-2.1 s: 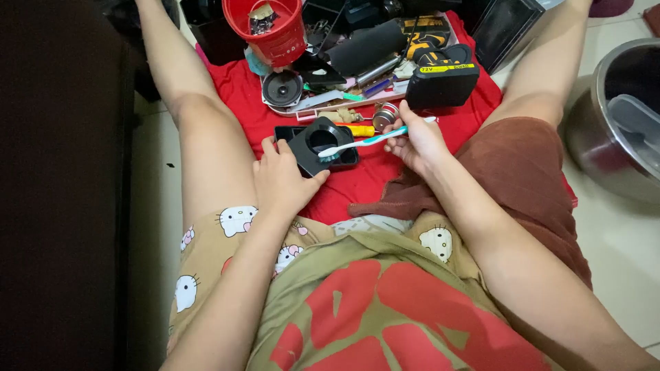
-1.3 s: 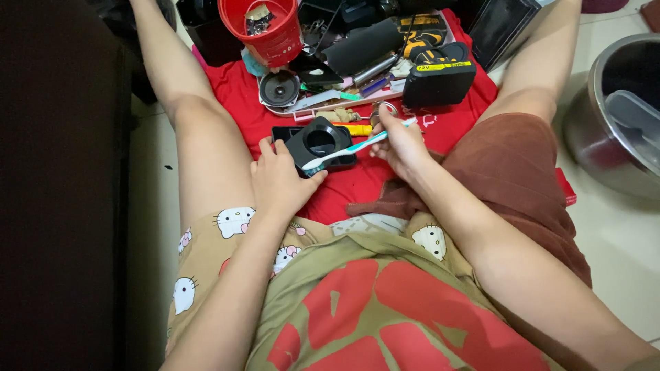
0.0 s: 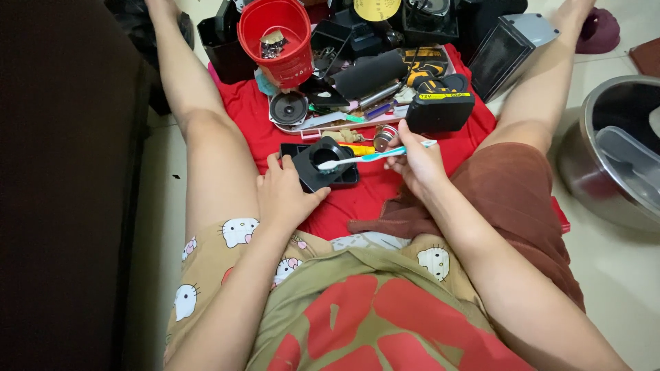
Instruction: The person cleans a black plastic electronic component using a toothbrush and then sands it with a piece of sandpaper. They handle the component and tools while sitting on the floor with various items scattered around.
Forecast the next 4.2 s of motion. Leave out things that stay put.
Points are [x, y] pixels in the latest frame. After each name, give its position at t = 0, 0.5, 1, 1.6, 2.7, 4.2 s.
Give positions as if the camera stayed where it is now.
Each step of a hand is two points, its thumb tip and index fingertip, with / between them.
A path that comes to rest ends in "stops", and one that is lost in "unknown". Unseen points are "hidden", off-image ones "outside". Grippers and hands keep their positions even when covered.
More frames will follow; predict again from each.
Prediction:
white and teal toothbrush: [375, 157] [370, 156] [359, 157] [360, 168] [356, 166] [361, 145]
right hand: [405, 119]/[393, 142] [394, 121]/[386, 143] [394, 128]/[389, 150] [397, 143]/[389, 162] [397, 139]/[386, 159] [396, 147]/[397, 149]

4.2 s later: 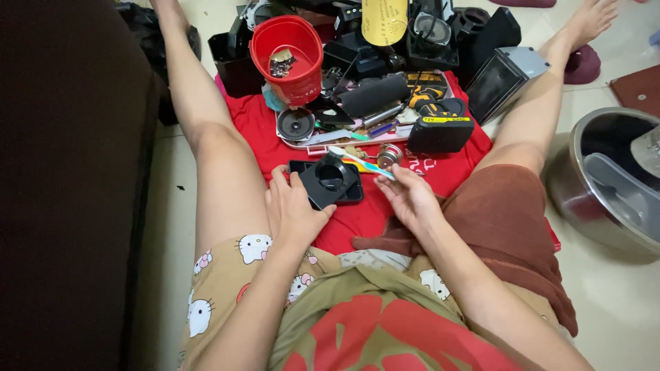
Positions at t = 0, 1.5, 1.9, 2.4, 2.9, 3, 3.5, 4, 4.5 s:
white and teal toothbrush: [362, 163] [368, 166] [384, 157] [370, 159] [363, 172] [363, 175] [364, 199] [375, 196] [370, 204]
black plastic plate with round hole: [326, 180] [331, 160] [329, 167] [328, 178] stops
left hand: [333, 210]/[295, 174] [352, 177]/[304, 160] [345, 185]/[303, 165] [336, 206]/[302, 176] [334, 209]/[300, 177] stops
right hand: [396, 166]/[397, 168] [405, 173]/[403, 174] [415, 176]/[414, 172] [408, 166]/[405, 166] [400, 176]/[401, 176] [400, 180]/[402, 178] [387, 221]/[385, 220] [378, 202]/[394, 222] [373, 211]/[388, 224]

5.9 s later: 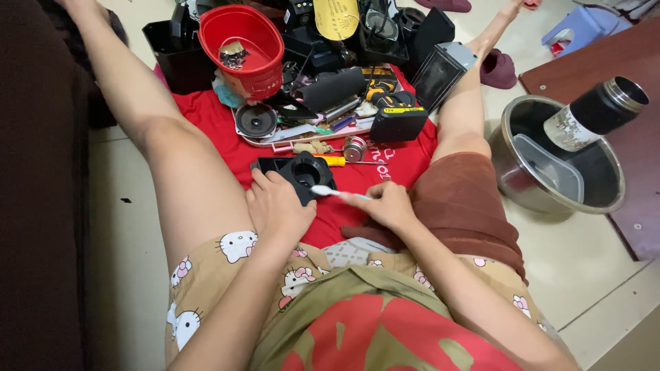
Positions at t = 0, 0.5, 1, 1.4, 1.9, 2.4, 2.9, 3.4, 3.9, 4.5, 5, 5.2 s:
white and teal toothbrush: [343, 195] [338, 195] [335, 194] [350, 172] [346, 168] [343, 174] [342, 175] [341, 176] [344, 175] [328, 186] [330, 198] [331, 203]
right hand: [346, 202]/[365, 213] [342, 205]/[361, 217] [346, 215]/[353, 218] [364, 181]/[364, 193] [362, 181]/[361, 189] [359, 183]/[359, 191] [358, 187]/[354, 190] [355, 186]/[354, 191] [357, 185]/[357, 193] [343, 195]/[344, 199] [338, 202]/[351, 215] [337, 205]/[355, 220]

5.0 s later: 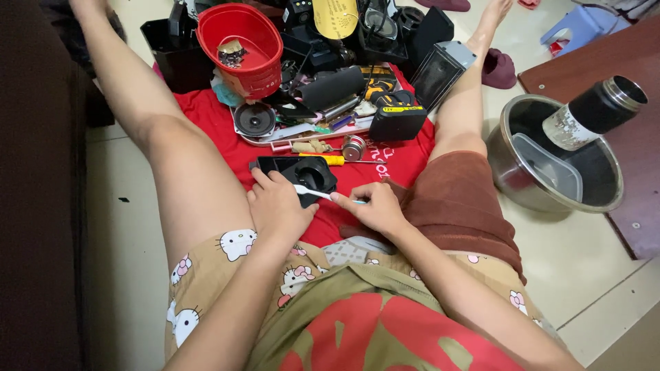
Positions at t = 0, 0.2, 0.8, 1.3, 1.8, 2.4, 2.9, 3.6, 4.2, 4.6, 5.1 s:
white and teal toothbrush: [329, 196] [330, 201] [328, 197] [329, 203] [350, 170] [337, 205] [356, 180] [334, 180] [337, 180] [342, 180] [344, 182]
right hand: [337, 199]/[350, 213] [336, 203]/[354, 218] [335, 199]/[358, 220] [333, 204]/[353, 223] [360, 181]/[368, 200] [352, 206]/[373, 222] [364, 185]/[374, 204] [346, 190]/[352, 206] [349, 188]/[358, 207] [353, 187]/[361, 205] [353, 187]/[364, 201]

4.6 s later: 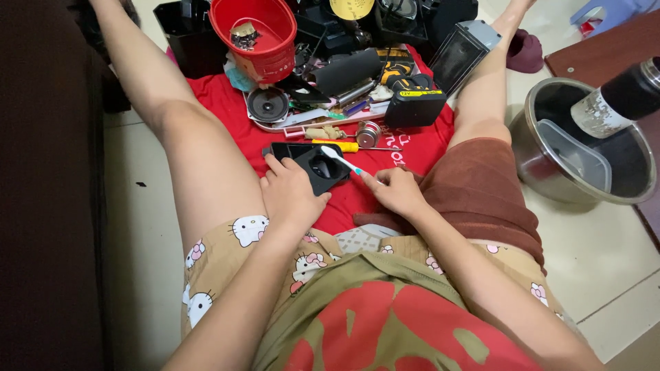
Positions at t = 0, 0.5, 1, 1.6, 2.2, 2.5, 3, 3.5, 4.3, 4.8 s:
white and teal toothbrush: [353, 168] [355, 170] [354, 168] [348, 175] [395, 142] [392, 146] [415, 128] [429, 124] [383, 138] [393, 145]
black plastic plate with round hole: [321, 169] [321, 169] [321, 169] [320, 170] [261, 131] [265, 130] [270, 131] [271, 131] [275, 138] [259, 132]
left hand: [320, 196]/[284, 160] [321, 196]/[284, 160] [320, 196]/[284, 160] [325, 194]/[284, 162] [286, 156]/[225, 139] [293, 155]/[229, 135] [294, 157]/[234, 138] [293, 159]/[235, 136] [296, 163]/[238, 141] [283, 164]/[225, 139]
right hand: [364, 175]/[373, 194] [365, 176]/[375, 190] [364, 174]/[372, 186] [361, 178]/[368, 190] [407, 166]/[401, 165] [404, 171]/[399, 172] [418, 157]/[411, 156] [423, 157]/[416, 154] [395, 161]/[394, 158] [335, 153]/[332, 147]

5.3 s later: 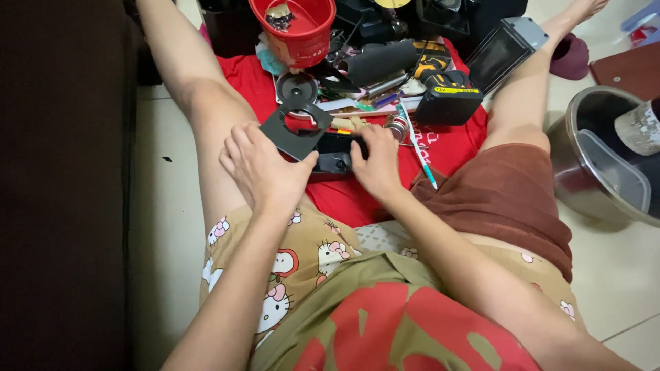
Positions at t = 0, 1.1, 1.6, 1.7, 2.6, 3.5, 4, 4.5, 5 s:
black plastic plate with round hole: [295, 128] [379, 177] [381, 174] [381, 175] [384, 176] [362, 175] [373, 173] [379, 172] [382, 172]
red plastic tub: [293, 24] [293, 24] [293, 24] [293, 24] [293, 24] [280, 9] [282, 22] [263, 31] [283, 15]
left hand: [316, 151]/[260, 127] [387, 201]/[370, 153] [398, 199]/[372, 152] [395, 199]/[372, 152] [382, 183]/[375, 142] [284, 70]/[261, 37] [253, 65]/[251, 54] [218, 75]/[219, 58] [241, 57]/[244, 46]
right hand: [353, 145]/[350, 135] [394, 165]/[388, 160] [385, 167]/[380, 166] [384, 168]/[380, 167] [382, 164]/[382, 165] [361, 162]/[364, 159] [367, 160]/[369, 158] [375, 159]/[376, 160] [376, 158]/[377, 160]

